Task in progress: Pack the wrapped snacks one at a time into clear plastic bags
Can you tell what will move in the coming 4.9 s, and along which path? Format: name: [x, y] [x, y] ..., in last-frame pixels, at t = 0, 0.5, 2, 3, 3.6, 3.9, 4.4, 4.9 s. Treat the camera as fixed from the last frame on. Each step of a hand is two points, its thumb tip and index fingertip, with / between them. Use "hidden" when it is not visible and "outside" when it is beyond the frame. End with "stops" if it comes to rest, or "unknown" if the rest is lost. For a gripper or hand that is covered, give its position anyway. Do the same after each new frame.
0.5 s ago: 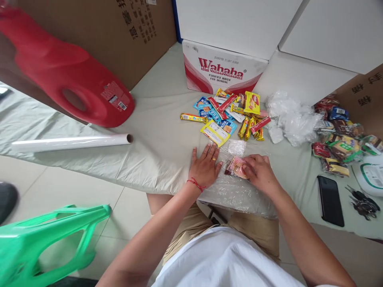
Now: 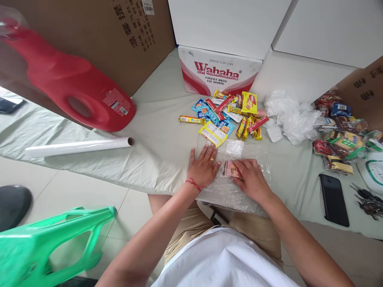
clear plastic wrap: [236, 185] [238, 182] [236, 168] [242, 170] [234, 168] [237, 168] [237, 169] [239, 171]
left hand: [219, 162]/[218, 149] [215, 166]/[214, 153] [207, 162]/[207, 169] [232, 190]/[239, 185] [223, 171]/[222, 163] [221, 171]/[222, 163] [221, 171]/[221, 162] [207, 167]/[208, 159]
right hand: [233, 176]/[231, 161] [242, 210]/[233, 200] [256, 164]/[255, 151] [226, 178]/[219, 166] [234, 166]/[228, 156] [231, 145]/[234, 140] [232, 151]/[233, 150] [234, 183]/[220, 176]

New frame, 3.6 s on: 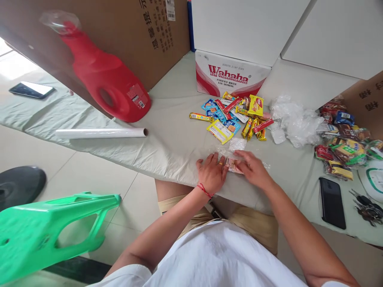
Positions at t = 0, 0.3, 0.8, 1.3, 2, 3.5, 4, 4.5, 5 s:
pink snack packet: [235, 166] [238, 167] [238, 167] [236, 165] [241, 166] [263, 172] hidden hidden hidden
brown cocoa snack packet: hidden hidden hidden hidden hidden [257, 170] [315, 163] [317, 150] [317, 151]
clear plastic wrap: [238, 163] [240, 165] [240, 165] [242, 166] [251, 168] [258, 171] [315, 163] [317, 150] [317, 151]
left hand: [227, 165]/[226, 158] [225, 165]/[226, 158] [225, 165]/[225, 158] [212, 160]/[214, 154] [234, 167]/[239, 165] [247, 196]/[261, 184] [196, 164]/[197, 160] [198, 165]/[200, 162] [199, 165]/[200, 162]
right hand: [238, 160]/[233, 151] [236, 143]/[239, 138] [237, 148]/[237, 147] [236, 178]/[224, 171] [239, 186]/[229, 185] [259, 178]/[254, 168] [312, 163]/[314, 166] [314, 154]/[313, 154] [308, 160]/[310, 152]

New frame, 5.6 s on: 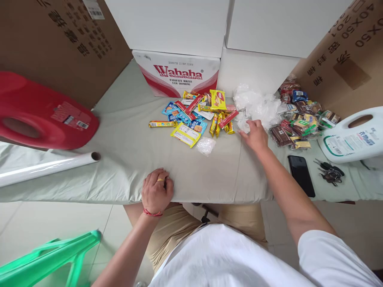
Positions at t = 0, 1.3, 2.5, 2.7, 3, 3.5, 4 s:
clear plastic wrap: [244, 124] [222, 158] [217, 154] [223, 156] [222, 161] [220, 160] [217, 157]
left hand: [168, 177]/[170, 174] [216, 151]/[214, 151] [220, 157]/[216, 159] [215, 153]/[213, 155] [208, 143]/[206, 147] [208, 142]/[207, 148] [214, 149]/[213, 149]
right hand: [244, 128]/[247, 125] [229, 152]/[227, 151] [221, 155]/[224, 154] [230, 151]/[232, 154] [236, 151]/[238, 156] [236, 159]/[237, 158] [218, 157]/[219, 157]

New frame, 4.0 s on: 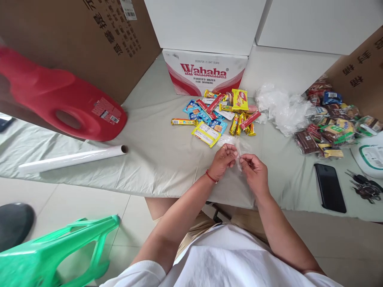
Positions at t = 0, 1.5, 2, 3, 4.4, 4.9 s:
clear plastic wrap: [239, 159] [233, 157] [238, 158] [247, 168] [251, 183] [241, 181]
left hand: [239, 151]/[235, 150] [230, 144]/[229, 147] [232, 146]/[227, 148] [232, 146]/[227, 149] [231, 191]/[236, 182] [217, 173]/[218, 168]
right hand: [241, 159]/[240, 159] [240, 155]/[231, 153] [250, 159]/[244, 157] [269, 178]/[266, 168] [232, 146]/[242, 156] [225, 146]/[234, 153]

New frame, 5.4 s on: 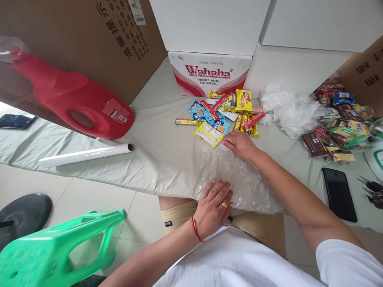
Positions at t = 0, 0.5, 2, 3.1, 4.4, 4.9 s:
pair of yellow snack bars: [241, 123] [241, 123] [241, 123] [241, 122] [222, 174] [225, 176]
pair of yellow snack bars: [253, 128] [253, 128] [253, 128] [253, 128] [253, 128] [254, 120]
red stick sachet: [254, 120] [254, 120] [254, 120] [253, 114] [252, 131] [252, 131]
left hand: [230, 203]/[235, 192] [221, 173]/[221, 159] [213, 168]/[212, 156] [213, 166]/[209, 152] [209, 164]/[209, 151] [209, 164]/[209, 151]
right hand: [222, 142]/[222, 145] [227, 179]/[222, 160] [244, 174]/[240, 161] [238, 129]/[249, 124] [230, 170]/[227, 160] [249, 121]/[260, 120]

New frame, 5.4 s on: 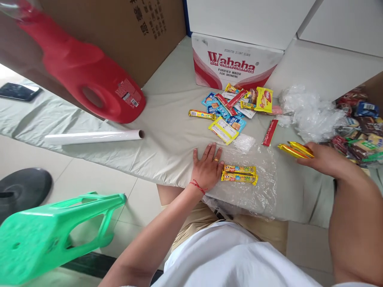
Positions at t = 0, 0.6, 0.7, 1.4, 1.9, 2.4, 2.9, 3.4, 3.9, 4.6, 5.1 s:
clear plastic wrap: [245, 182] [245, 182] [245, 182] [245, 182] [245, 182] [245, 182] [239, 170] [235, 169] [239, 169] [243, 169] [247, 169]
pair of yellow snack bars: [296, 150] [242, 162] [243, 161] [240, 161] [235, 167] [240, 164] stops
right hand: [296, 159]/[302, 154] [243, 168]/[241, 164] [244, 163]/[242, 162] [241, 163]/[239, 154] [237, 164]/[232, 160] [244, 218]/[242, 205] [249, 174]/[243, 173] [242, 157]/[245, 164] [242, 157]/[246, 164] [265, 174]/[262, 164] [274, 164]/[271, 161]

